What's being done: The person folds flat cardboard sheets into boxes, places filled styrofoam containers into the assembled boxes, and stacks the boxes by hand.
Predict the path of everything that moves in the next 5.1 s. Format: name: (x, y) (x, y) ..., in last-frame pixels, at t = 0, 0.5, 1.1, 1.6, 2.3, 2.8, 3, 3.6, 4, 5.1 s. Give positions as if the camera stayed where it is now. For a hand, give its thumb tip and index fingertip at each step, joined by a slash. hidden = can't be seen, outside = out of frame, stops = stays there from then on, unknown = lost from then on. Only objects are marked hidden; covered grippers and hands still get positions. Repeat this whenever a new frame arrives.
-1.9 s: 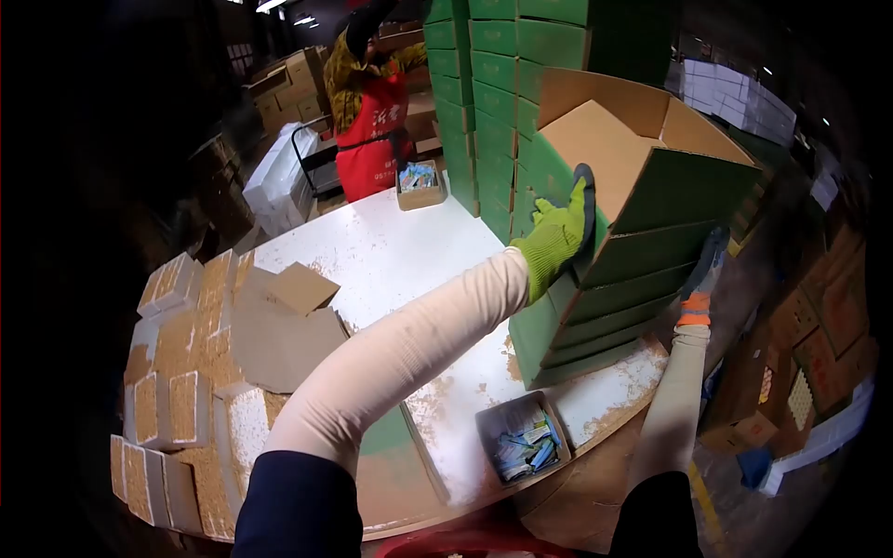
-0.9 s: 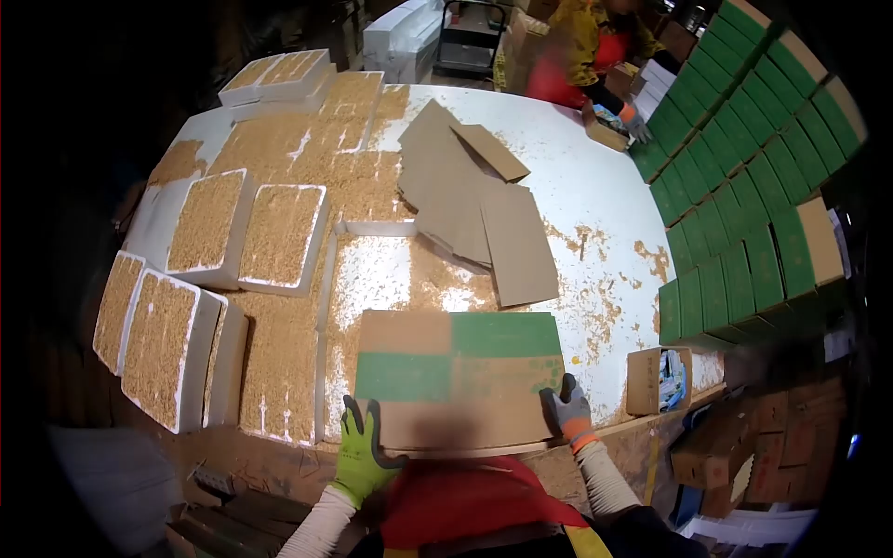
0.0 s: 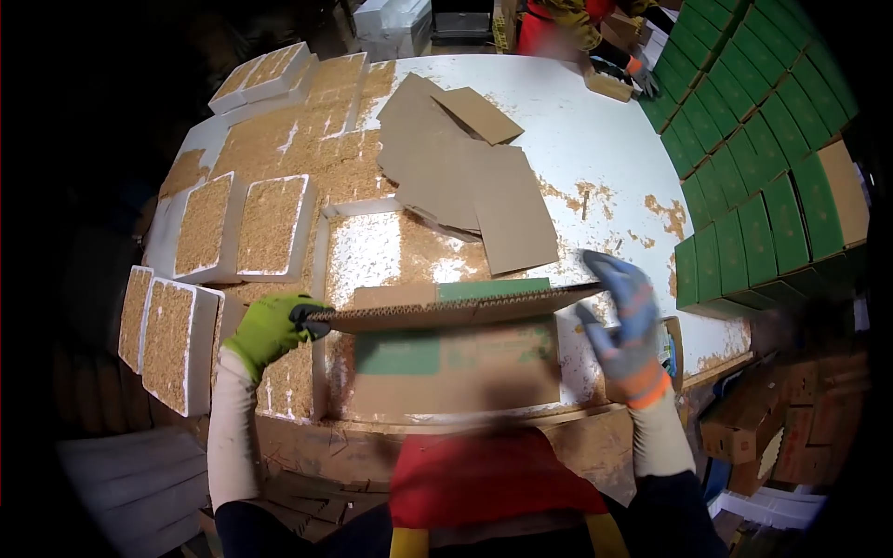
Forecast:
green cardboard box: (453, 307) (456, 292) (408, 304) (453, 308) (435, 295) (455, 295) (450, 296) (445, 297) (447, 299) (443, 346)
left hand: (312, 335)/(321, 312) (433, 366)/(433, 337) (364, 358)/(365, 327) (409, 329)/(416, 311) (397, 313)/(399, 301) (390, 314)/(391, 300) (403, 317)/(404, 300) (395, 330)/(394, 299) (366, 317)/(327, 303) (350, 371)/(339, 363)
right hand: (574, 316)/(583, 268) (446, 292)/(462, 262) (391, 269)/(402, 259) (492, 406)/(509, 350) (475, 376)/(482, 364) (538, 352)/(517, 346) (485, 354)/(474, 342) (425, 310)/(404, 279) (434, 299)/(439, 245) (201, 285)/(197, 267)

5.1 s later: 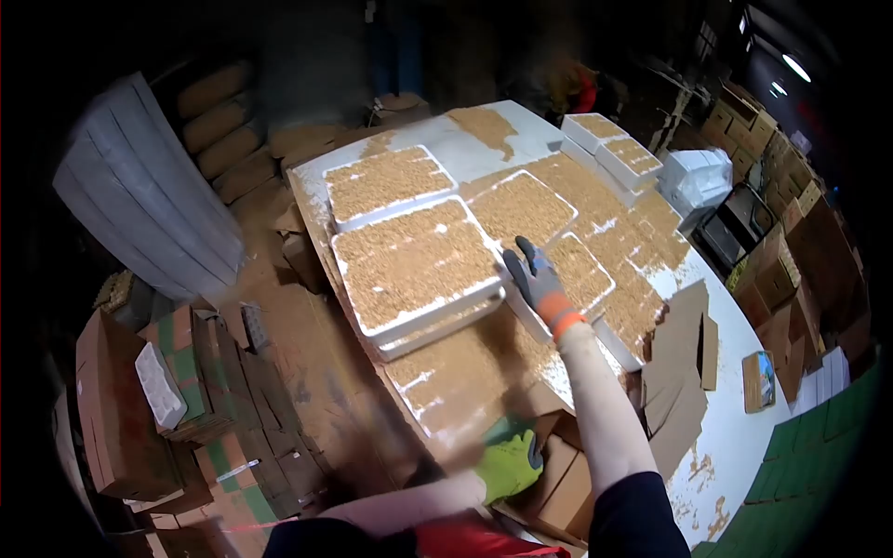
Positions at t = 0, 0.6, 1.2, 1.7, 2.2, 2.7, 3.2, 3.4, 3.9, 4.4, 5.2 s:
green cardboard box: (561, 481) (577, 492) (555, 485) (576, 479) (579, 482) (579, 482) (579, 482) (582, 479) (571, 476) (640, 490) hidden
filled white styrofoam tray: (416, 265) (480, 340) (602, 489) (572, 474) (582, 486) (582, 486) hidden hidden hidden hidden hidden
plain brown cardboard sheet: (675, 432) (675, 432) (675, 432) (675, 432) (671, 436) (692, 401) (575, 474) (565, 471) (565, 471) hidden hidden
small blue packet: hidden hidden hidden hidden hidden outside (661, 525) (616, 492) hidden hidden hidden
left hand: (536, 456)/(529, 441) (536, 469)/(534, 452) (537, 448)/(550, 430) (578, 420)/(590, 400) (658, 446)/(648, 433) (681, 412)/(694, 406) (543, 513)/(559, 507) (547, 471)/(569, 455) (541, 479)/(566, 458) (635, 478)/(622, 458) unknown
right hand: (512, 274)/(517, 254) (546, 371)/(555, 344) (642, 516)/(656, 498) (605, 499)/(614, 503) outside outside (651, 529)/(662, 519) (607, 507)/(621, 491) (604, 498)/(608, 486) (671, 507)/(681, 489) unknown

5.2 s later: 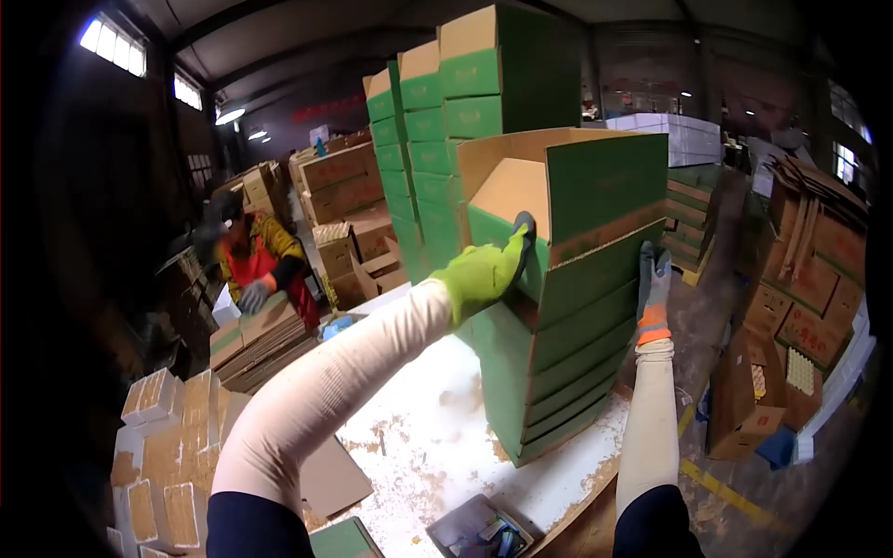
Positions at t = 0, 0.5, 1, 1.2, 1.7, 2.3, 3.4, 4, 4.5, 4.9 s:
green cardboard box: (565, 202) (510, 220) (118, 452) stops
green cardboard box: (342, 541) (342, 541) (342, 541) outside (259, 549) outside outside outside outside outside
left hand: (525, 270)/(518, 228) (510, 259)/(507, 248) outside/(248, 557) outside (209, 557)/(195, 534) outside outside/(191, 556) outside outside outside
right hand: (643, 247)/(659, 233) (638, 248)/(642, 236) (452, 534)/(456, 515) outside (248, 546)/(247, 529) (217, 542)/(214, 533) (269, 544)/(272, 514) outside/(348, 556) outside/(167, 553) (181, 551)/(187, 541)

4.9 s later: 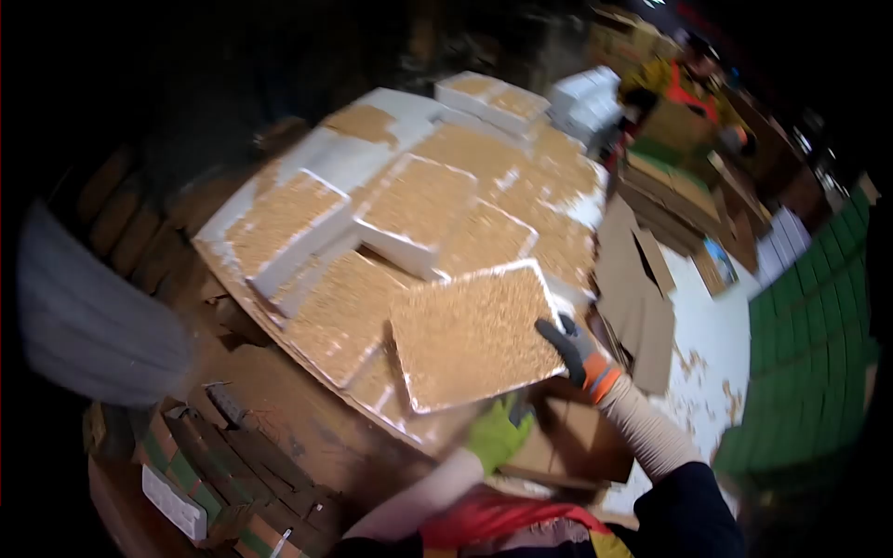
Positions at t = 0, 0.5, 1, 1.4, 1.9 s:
filled white styrofoam tray: (474, 335) (603, 433) (567, 426) (582, 437) (582, 437)
left hand: (526, 425)/(523, 403) (527, 413)/(521, 381) (529, 413)/(521, 400) (648, 370)/(646, 346) (649, 389)/(664, 382)
right hand: (539, 337)/(538, 320) (654, 456)/(658, 440) (605, 447)/(608, 437) (595, 462)/(595, 454) (707, 486)/(710, 488)

